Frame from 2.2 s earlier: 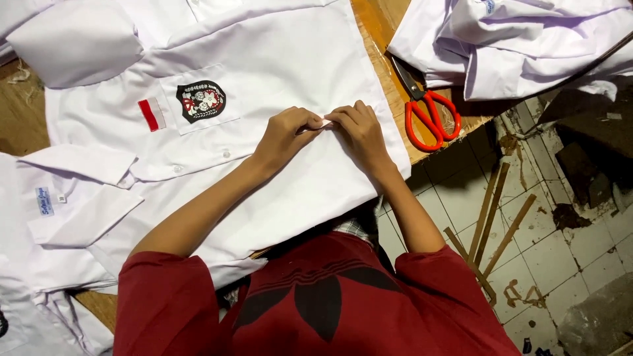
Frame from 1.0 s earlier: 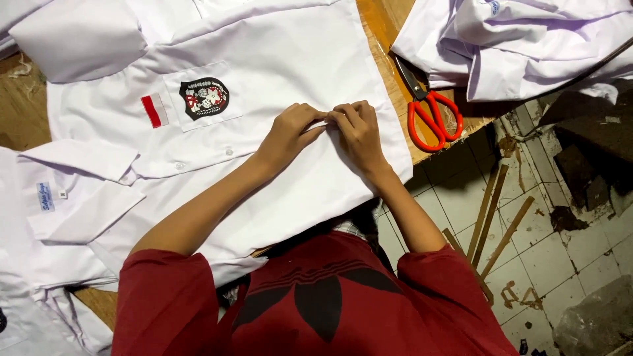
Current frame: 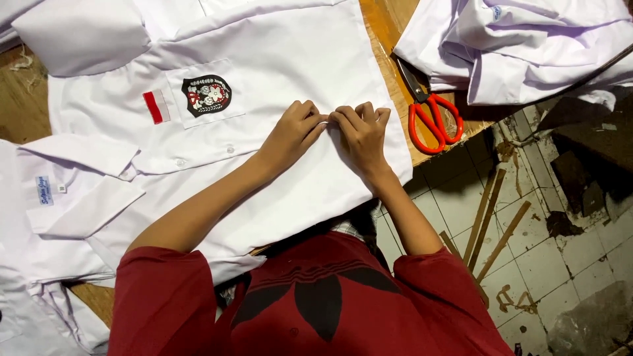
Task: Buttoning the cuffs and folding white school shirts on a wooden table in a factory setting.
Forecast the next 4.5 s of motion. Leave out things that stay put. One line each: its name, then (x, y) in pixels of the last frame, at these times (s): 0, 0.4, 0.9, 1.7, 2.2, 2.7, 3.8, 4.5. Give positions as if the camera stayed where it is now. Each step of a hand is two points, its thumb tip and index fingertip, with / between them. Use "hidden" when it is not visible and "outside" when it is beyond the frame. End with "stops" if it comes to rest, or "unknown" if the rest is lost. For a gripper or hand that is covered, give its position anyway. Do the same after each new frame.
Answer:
white school shirt with badge: (255, 144) (254, 144) (252, 143) (251, 142) (249, 143) (248, 143) (257, 141) (248, 157)
left hand: (325, 123)/(327, 118) (324, 124)/(324, 122) (323, 126)/(336, 107) (323, 134)/(333, 105) (322, 135)/(331, 106) (321, 133)/(331, 104) (269, 170)/(267, 140) (127, 263)/(108, 264)
right hand: (337, 114)/(331, 121) (334, 113)/(330, 120) (356, 126)/(353, 121) (389, 99)/(394, 98) (375, 92)/(385, 93) (383, 89)/(391, 81) (406, 117)/(412, 108) (402, 151)/(420, 152)

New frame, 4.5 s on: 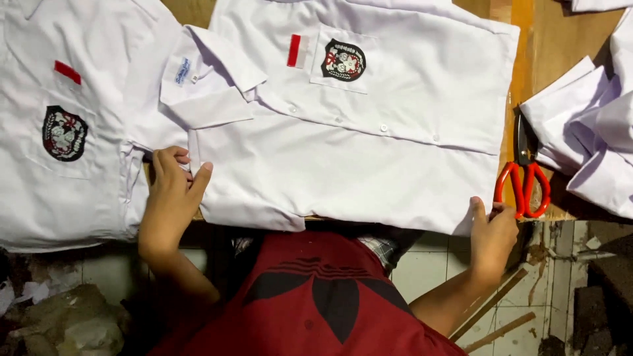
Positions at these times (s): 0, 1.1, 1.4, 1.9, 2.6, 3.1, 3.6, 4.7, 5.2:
white school shirt with badge: (346, 131) (345, 128) (337, 124) (347, 119) (347, 119) (350, 121) (348, 123) (348, 126) (366, 46)
left hand: (208, 165)/(188, 157) (199, 131)/(194, 152) (170, 133)/(160, 131) (206, 82)/(166, 42) (183, 58)/(170, 73) (174, 63)/(194, 50) (246, 95)/(241, 80) (224, 14)/outside unknown
right hand: (478, 198)/(492, 208) (504, 170)/(509, 183) (493, 160)/(508, 156) (357, 155)/(363, 122) (362, 154)/(365, 123) (381, 145)/(383, 113) (391, 148)/(397, 119) (525, 37)/(518, 58) unknown

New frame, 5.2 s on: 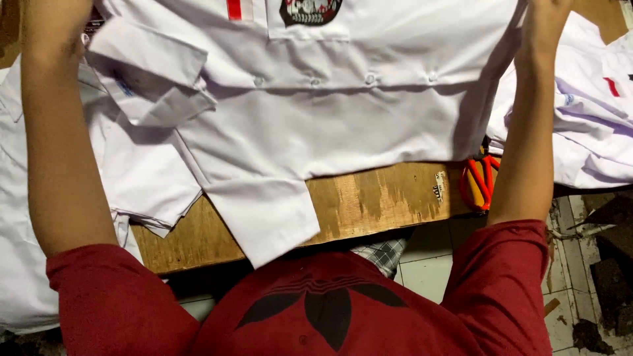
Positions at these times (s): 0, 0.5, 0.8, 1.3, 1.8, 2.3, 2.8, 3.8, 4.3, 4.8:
white school shirt with badge: (322, 92) (323, 20) (325, 121) (324, 133) (324, 136) (318, 136) (320, 128) stops

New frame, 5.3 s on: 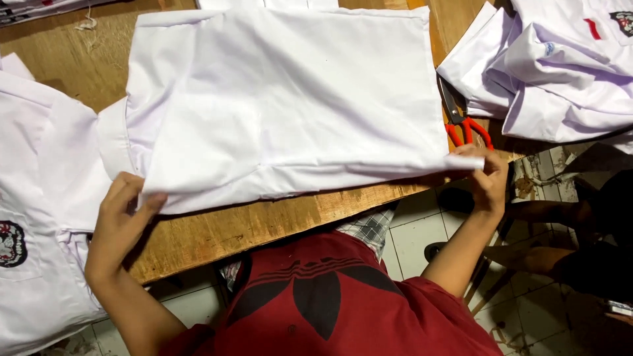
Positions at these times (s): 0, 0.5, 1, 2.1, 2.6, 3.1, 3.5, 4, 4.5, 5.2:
white school shirt with badge: (289, 109) (287, 125) (286, 124) (275, 119) (281, 118) (283, 116) (287, 115) stops
left hand: (159, 195)/(155, 203) (118, 207)/(155, 193) (142, 5)/(152, 30) unknown
right hand: (464, 167)/(465, 157) (453, 132)/(433, 128) (412, 12)/(427, 21) outside outside outside (211, 199)/(178, 173) (216, 172)/(195, 160) (351, 78)/(346, 54) (408, 34)/(416, 35)

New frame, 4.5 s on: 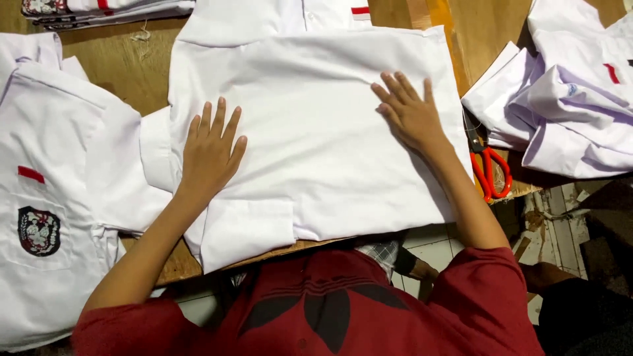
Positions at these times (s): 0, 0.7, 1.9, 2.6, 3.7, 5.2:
left hand: (244, 137)/(239, 109) (194, 72)/(162, 70) (249, 97)/(234, 65) (272, 160)/(263, 126) (271, 137)/(269, 109) (274, 138)/(270, 111)
right hand: (378, 107)/(374, 84) (432, 70)/(439, 71) (408, 83)/(412, 58) (380, 93)/(374, 88) (458, 74)/(457, 71) (424, 106)/(435, 85)

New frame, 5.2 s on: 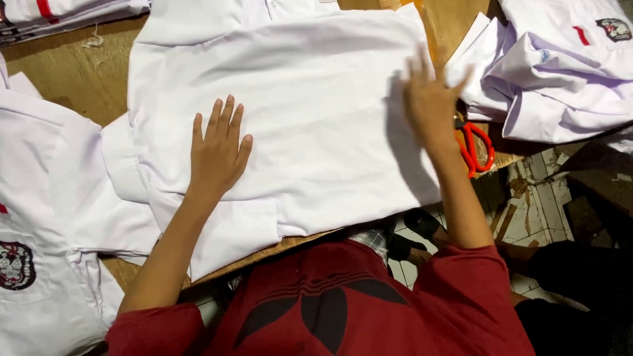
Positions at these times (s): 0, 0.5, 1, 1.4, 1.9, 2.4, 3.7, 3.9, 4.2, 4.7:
white school shirt with badge: (285, 129) (288, 122) (285, 128) (289, 129) (284, 140) (287, 148) (284, 107) (283, 105) (293, 105) (291, 108)
left hand: (250, 135)/(242, 107) (250, 136)/(241, 106) (249, 138)/(242, 108) (249, 139)/(242, 110) (203, 211)/(206, 190) (219, 278)/(220, 267) (160, 153)/(151, 161) (160, 145)/(130, 177) (157, 199)/(140, 198) (152, 186)/(142, 188)
right hand: (399, 85)/(408, 63) (413, 154)/(413, 133) (415, 184)/(412, 163) (351, 213)/(343, 188) (348, 196)/(341, 191) (268, 238)/(258, 218) (458, 165)/(454, 151) (450, 135)/(448, 134) (443, 131)/(452, 118) (442, 126)/(448, 118)

